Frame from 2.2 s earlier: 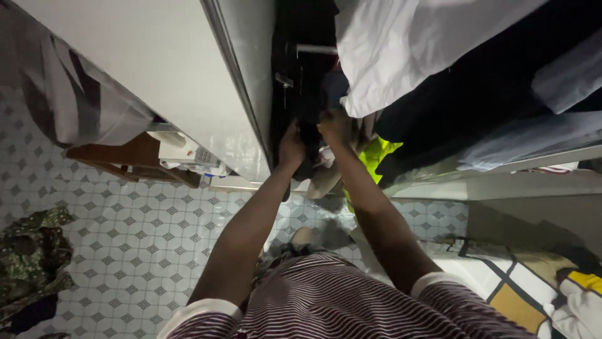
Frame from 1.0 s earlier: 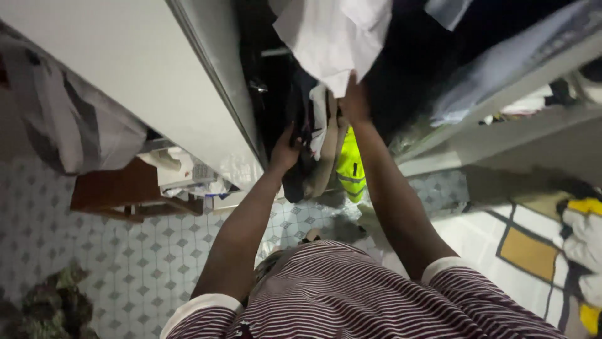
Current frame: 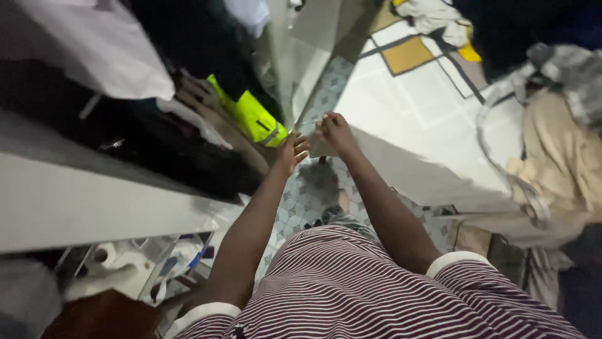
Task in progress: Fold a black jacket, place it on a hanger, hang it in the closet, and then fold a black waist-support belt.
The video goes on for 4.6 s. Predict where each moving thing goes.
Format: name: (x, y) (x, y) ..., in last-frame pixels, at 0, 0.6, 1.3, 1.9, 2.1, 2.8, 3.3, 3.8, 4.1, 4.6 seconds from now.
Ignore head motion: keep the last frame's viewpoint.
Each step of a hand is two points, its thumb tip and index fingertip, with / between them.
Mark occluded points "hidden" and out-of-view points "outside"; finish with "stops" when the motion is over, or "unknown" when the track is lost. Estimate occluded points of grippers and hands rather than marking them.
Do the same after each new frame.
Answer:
black fleece garment: (508, 33) (508, 33) (508, 33) (508, 33) (508, 33) outside outside outside outside outside
left hand: (295, 132)/(300, 133) (332, 110)/(338, 110) (386, 70)/(388, 75) (406, 36)/(403, 40) (403, 28)/(404, 34) (397, 26)/(401, 34) (393, 6)/(419, 13) (435, 28)/(433, 23) (365, 86)/(364, 83) (293, 51)/(289, 42)
right hand: (325, 115)/(323, 114) (387, 92)/(380, 91) (447, 67)/(438, 69) (455, 47)/(450, 49) (455, 32)/(453, 32) (463, 32)/(475, 15) (418, 94)/(431, 86) (455, 53)/(451, 50) (505, 7)/outside (460, 27)/(454, 4)

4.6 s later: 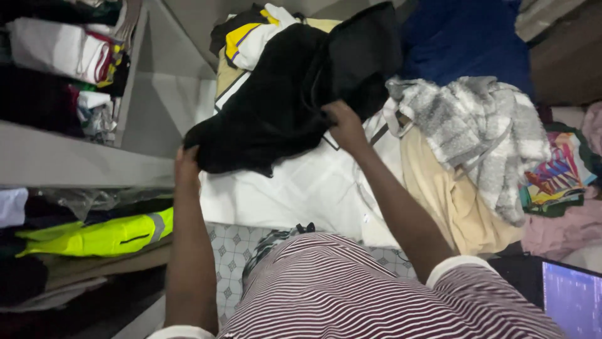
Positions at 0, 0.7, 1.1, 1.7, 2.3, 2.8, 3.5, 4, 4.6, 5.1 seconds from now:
black waist-support belt: (360, 58) (291, 190) (263, 209) (310, 178) (335, 159) (332, 174) (303, 190) (270, 183) (272, 182) (273, 177)
black fleece garment: (268, 104) (297, 119) stops
left hand: (194, 148)/(193, 139) (278, 166)/(283, 161) (259, 178)/(263, 159) (222, 170)/(223, 151) (300, 184)/(296, 160) (190, 133)/(198, 136) (138, 169)/(153, 152) (149, 166)/(161, 150) (148, 161)/(159, 144) (144, 161)/(156, 145)
right hand: (333, 124)/(324, 108) (310, 159)/(334, 137) (298, 159)/(303, 141) (415, 135)/(430, 130) (438, 157)/(445, 151) (484, 184)/(490, 178) (476, 169)/(473, 166) (293, 180)/(299, 162) (336, 193)/(346, 164) (360, 178)/(364, 173)

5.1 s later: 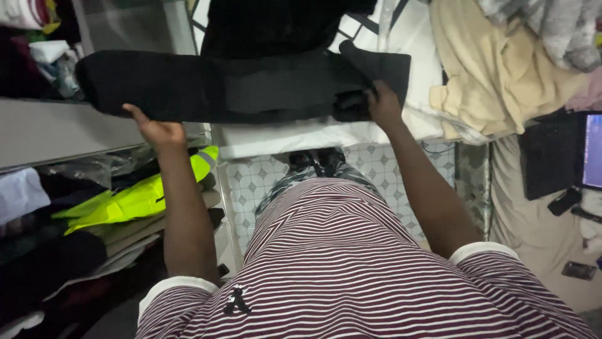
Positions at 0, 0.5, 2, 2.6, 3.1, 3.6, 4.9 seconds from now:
black waist-support belt: (259, 89) (292, 91) (391, 79) (390, 80) (389, 76) (389, 80) (317, 86)
left hand: (125, 108)/(136, 89) (134, 99)/(140, 79) (366, 117)/(373, 85) (401, 104)/(415, 78) (392, 97)/(401, 76) (395, 107)/(395, 96) (290, 101)/(296, 106)
right hand: (370, 90)/(374, 83) (454, 79)/(465, 76) (496, 74)/(500, 69) (489, 82)/(491, 76) (501, 76)/(505, 68) (500, 67)/(501, 60) (309, 114)/(303, 96)

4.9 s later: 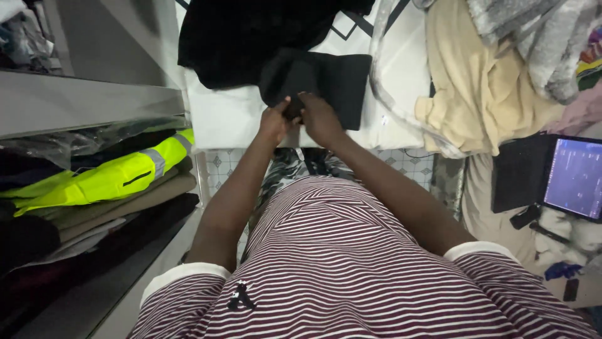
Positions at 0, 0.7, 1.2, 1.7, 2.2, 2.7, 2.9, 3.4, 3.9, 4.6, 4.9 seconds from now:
black waist-support belt: (317, 85) (323, 91) (324, 93) (327, 94) (325, 95) (328, 81) (320, 84) (315, 92) (339, 84) (347, 81) (336, 80)
left hand: (287, 97)/(293, 103) (269, 100)/(266, 104) (285, 96)/(269, 89) (290, 92)/(277, 95) (285, 94)/(286, 87) (311, 88)/(300, 74) (293, 88)/(288, 80) (287, 91)/(283, 85) (334, 103)/(331, 87) (337, 91)/(331, 98) (324, 90)/(325, 79)
right hand: (306, 113)/(302, 93) (353, 94)/(366, 87) (350, 96)/(362, 86) (363, 98)/(365, 94) (361, 102)/(367, 88) (341, 91)/(354, 72) (353, 82)/(374, 65) (313, 92)/(311, 78) (373, 67)/(344, 68) (365, 79)/(371, 80) (354, 84)/(353, 78)

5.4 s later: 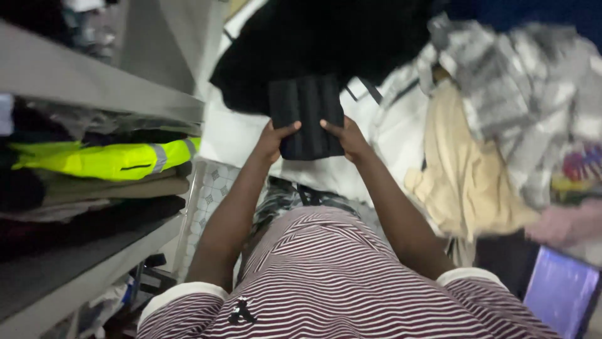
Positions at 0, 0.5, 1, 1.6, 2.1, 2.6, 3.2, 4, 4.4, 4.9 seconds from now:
black waist-support belt: (307, 117) (247, 88) (233, 86) (238, 68) (218, 25) outside outside outside outside outside
left hand: (298, 126)/(296, 112) (228, 113)/(223, 99) (162, 90)/(168, 74) (170, 64)/(177, 54) (171, 23)/(175, 14) outside outside (83, 3)/outside (107, 13)/(120, 1) outside
right hand: (322, 123)/(321, 114) (255, 116)/(252, 94) (216, 102)/(224, 84) (215, 69)/(229, 55) (196, 5)/outside outside outside outside outside outside

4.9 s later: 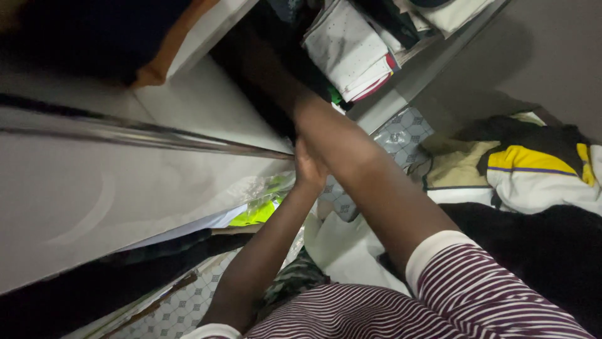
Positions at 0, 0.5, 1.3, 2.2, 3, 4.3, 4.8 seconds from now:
black waist-support belt: (259, 57) (239, 63) (239, 63) hidden hidden hidden hidden
black fleece garment: (531, 264) (531, 264) (531, 264) (526, 212) (549, 235) outside outside
left hand: (299, 135)/(317, 122) (323, 153)/(342, 145) (426, 242)/(437, 235) (488, 246)/(482, 225) (396, 225)/(393, 234) outside (490, 295)/(502, 271)
right hand: (230, 35)/(231, 7) (373, 149)/(370, 139) (465, 269)/(456, 255) (590, 329)/(562, 304) (561, 257)/(534, 248) (550, 315)/(538, 300) outside/(534, 337)

